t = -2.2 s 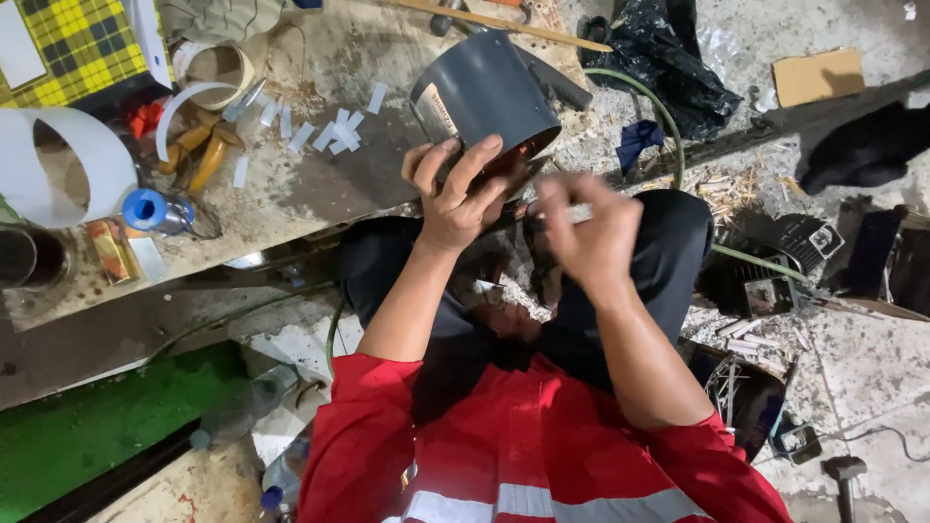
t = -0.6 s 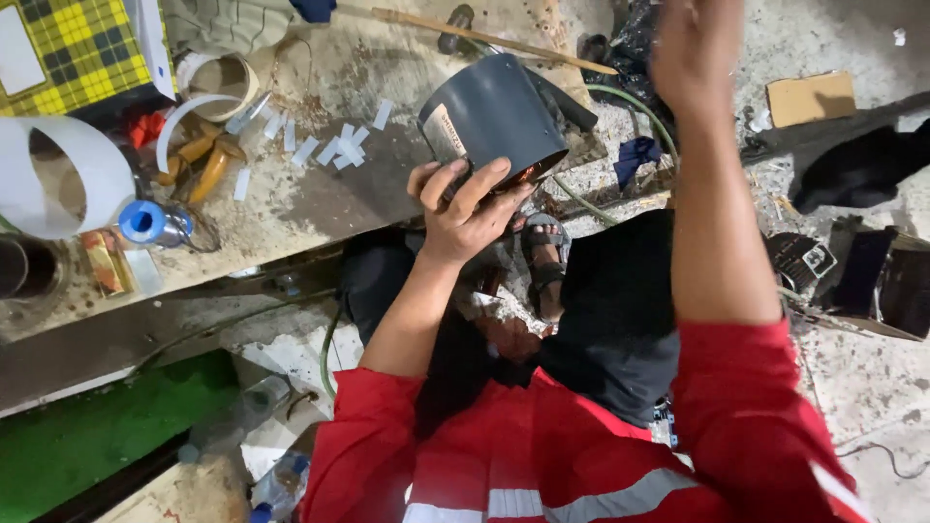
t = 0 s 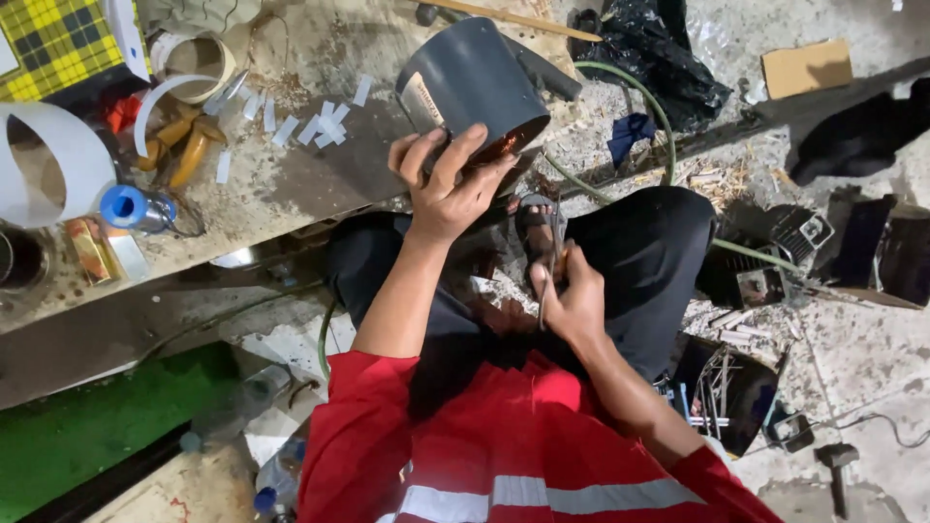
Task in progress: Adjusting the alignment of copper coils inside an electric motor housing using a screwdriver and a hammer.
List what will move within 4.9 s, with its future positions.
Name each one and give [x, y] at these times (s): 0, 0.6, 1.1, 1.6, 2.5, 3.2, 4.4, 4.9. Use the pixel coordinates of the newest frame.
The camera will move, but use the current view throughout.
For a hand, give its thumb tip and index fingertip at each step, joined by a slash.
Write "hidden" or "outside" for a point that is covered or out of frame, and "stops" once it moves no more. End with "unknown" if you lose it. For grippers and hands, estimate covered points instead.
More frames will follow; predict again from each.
hammer with black grip: [529, 61] [529, 61] [529, 61] [529, 61] [529, 61] [529, 61] hidden [559, 194]
thin metal screwdriver: [554, 261] [688, 158] hidden hidden hidden hidden hidden hidden
left hand: [512, 154]/[506, 163] [511, 157]/[512, 161] [477, 176]/[449, 169] [467, 154]/[403, 77] [478, 143]/[406, 85] [480, 140]/[402, 81] [488, 152]/[401, 82] [484, 141]/[409, 85]
right hand: [541, 271]/[559, 267] [673, 152]/[651, 126] outside [512, 155]/[494, 160] [516, 136]/[499, 143] [530, 141]/[519, 161] [545, 9]/[556, 41] [588, 201]/[563, 196]

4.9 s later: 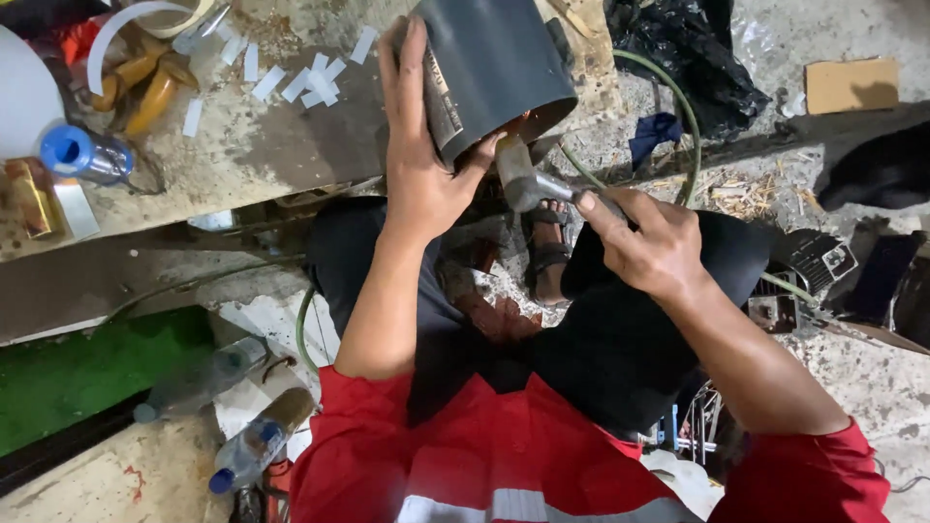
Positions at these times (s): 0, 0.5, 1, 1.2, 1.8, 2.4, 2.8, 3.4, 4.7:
dark gray cylindrical motor housing: [494, 78] [496, 74] [491, 65] [497, 67] [492, 68] [492, 61] stops
hammer with black grip: [578, 198] [580, 198] [552, 194] [524, 198] [517, 190] [554, 189] [561, 171] [531, 177] [605, 207]
left hand: [498, 125]/[414, 44] [499, 127]/[415, 44] [511, 110]/[467, 67] [511, 129]/[468, 66] [502, 105]/[464, 65] [501, 118]/[464, 61] [507, 108]/[465, 64] [510, 107]/[465, 57] [505, 116]/[462, 56]
right hand: [610, 210]/[583, 201] [637, 205]/[588, 202] [553, 244]/[569, 198] [527, 241]/[539, 195] [523, 231]/[532, 189] [570, 219]/[572, 195] [579, 210]/[578, 180] [539, 221]/[543, 178] [598, 237]/[617, 206]

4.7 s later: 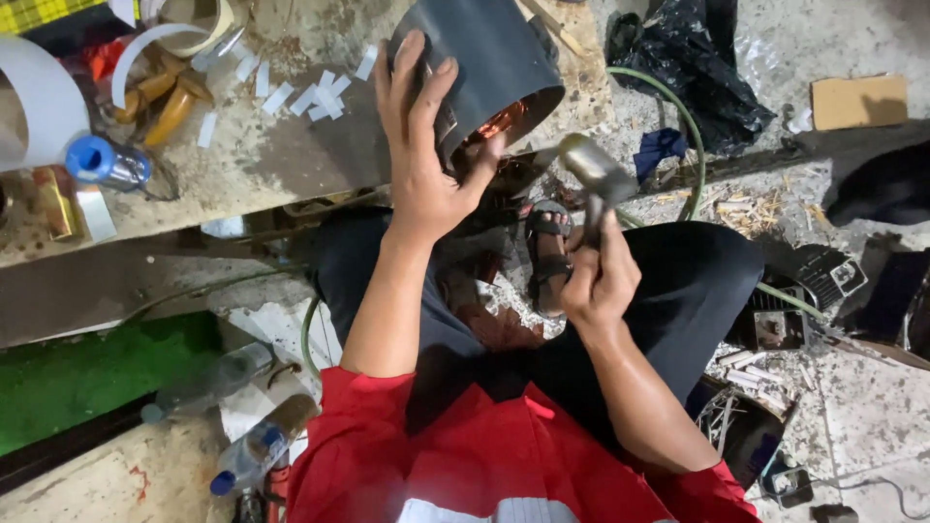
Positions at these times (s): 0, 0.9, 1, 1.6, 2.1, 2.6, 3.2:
dark gray cylindrical motor housing: [482, 76] [484, 72] [483, 76] [481, 80] [475, 105] [470, 101] [465, 64]
hammer with black grip: [594, 218] [630, 50] [597, 37] [564, 88] stops
left hand: [498, 131]/[455, 75] [465, 134]/[388, 27] [488, 135]/[404, 22] [473, 143]/[395, 33] [524, 171]/[402, 132] [469, 156]/[423, 5] [452, 185]/[434, 91]
right hand: [593, 248]/[609, 217] [627, 98]/[643, 48] [597, 59]/[608, 24] [536, 240]/[515, 215] [545, 260]/[541, 281] [539, 212]/[519, 236] [555, 53]/[549, 96]

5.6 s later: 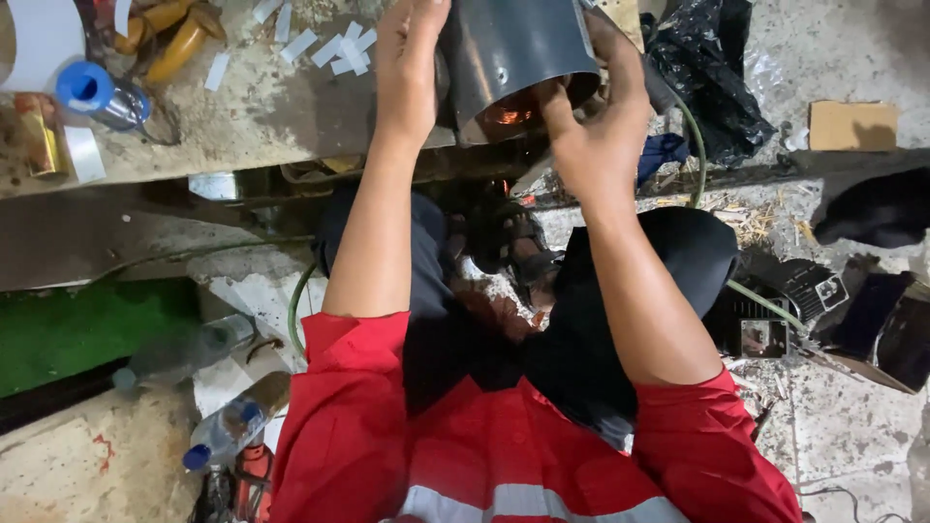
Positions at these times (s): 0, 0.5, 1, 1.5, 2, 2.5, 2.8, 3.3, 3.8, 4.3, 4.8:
dark gray cylindrical motor housing: [520, 61] [519, 60] [514, 53] [515, 47] [515, 45] [514, 36] [514, 43] stops
hammer with black grip: [645, 76] [645, 76] [645, 76] [645, 76] [645, 76] [645, 76] [645, 76] [645, 76] [603, 129] [572, 168] [594, 146]
right hand: [555, 80]/[589, 21] [553, 85]/[588, 35] [522, 117]/[506, 105] [506, 114]/[504, 104] [539, 108]/[499, 119] [534, 117]/[555, 100] [535, 103]/[554, 101] [606, 94]/[604, 103] [656, 12]/outside [621, 195]/[578, 188] [641, 178]/[597, 156]

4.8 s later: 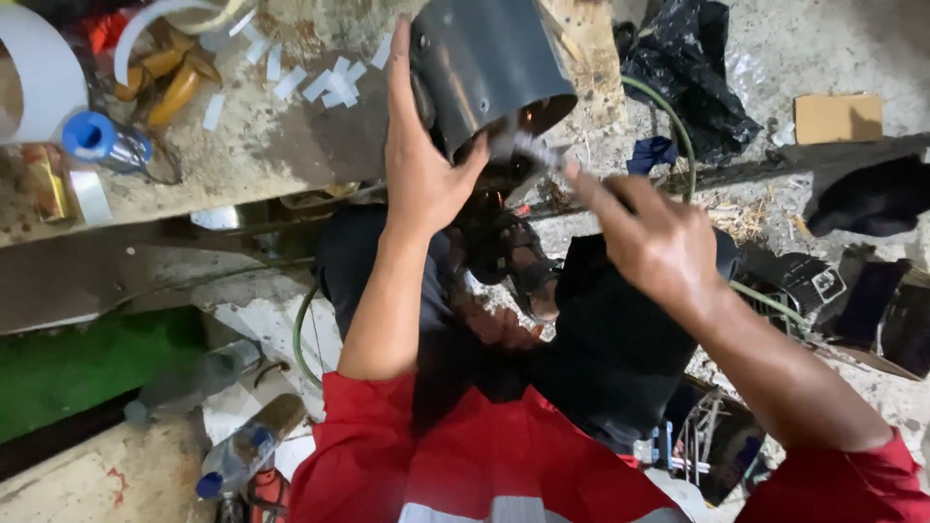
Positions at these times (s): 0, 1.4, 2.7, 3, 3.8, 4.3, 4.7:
dark gray cylindrical motor housing: [491, 73] [496, 48] [491, 48] [487, 61] stops
hammer with black grip: [570, 169] [548, 184] [542, 185] [559, 183] [563, 159] [567, 147] [563, 170]
left hand: [498, 119]/[405, 34] [513, 107]/[460, 43] [521, 140]/[453, 45] [500, 108]/[396, 33] [485, 110]/[405, 27] [489, 107]/[411, 20] [509, 130]/[402, 26]
right hand: [623, 187]/[578, 171] [527, 230]/[547, 184] [550, 233]/[558, 188] [589, 211]/[575, 186] [635, 174]/[570, 161] [632, 179]/[575, 151] [587, 209]/[582, 171]

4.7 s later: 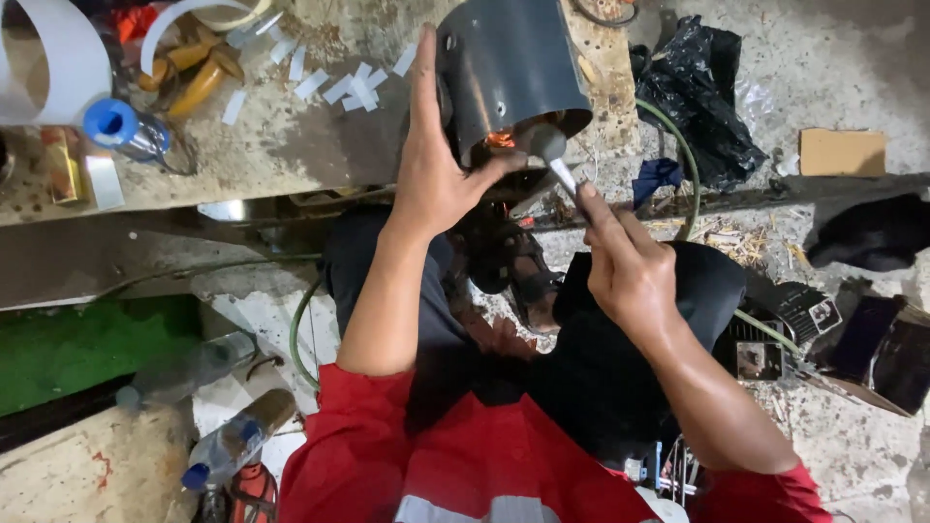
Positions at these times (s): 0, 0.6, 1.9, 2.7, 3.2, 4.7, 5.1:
dark gray cylindrical motor housing: [511, 78] [512, 82] [518, 73] [519, 70] [525, 78] [503, 107] [483, 89]
hammer with black grip: [574, 192] [571, 204] [553, 196] [616, 197] [625, 31] [704, 119] [704, 119]
left hand: [524, 150]/[429, 46] [530, 128]/[476, 72] [517, 113]/[501, 58] [532, 133]/[501, 64] [528, 161]/[472, 55] [535, 199]/[435, 149] [479, 63]/outside
right hand: [595, 231]/[592, 194] [578, 236]/[583, 202] [566, 237]/[577, 192] [623, 223]/[622, 189] [618, 49]/[626, 15] [584, 85]/[570, 25] [563, 191]/[561, 121]

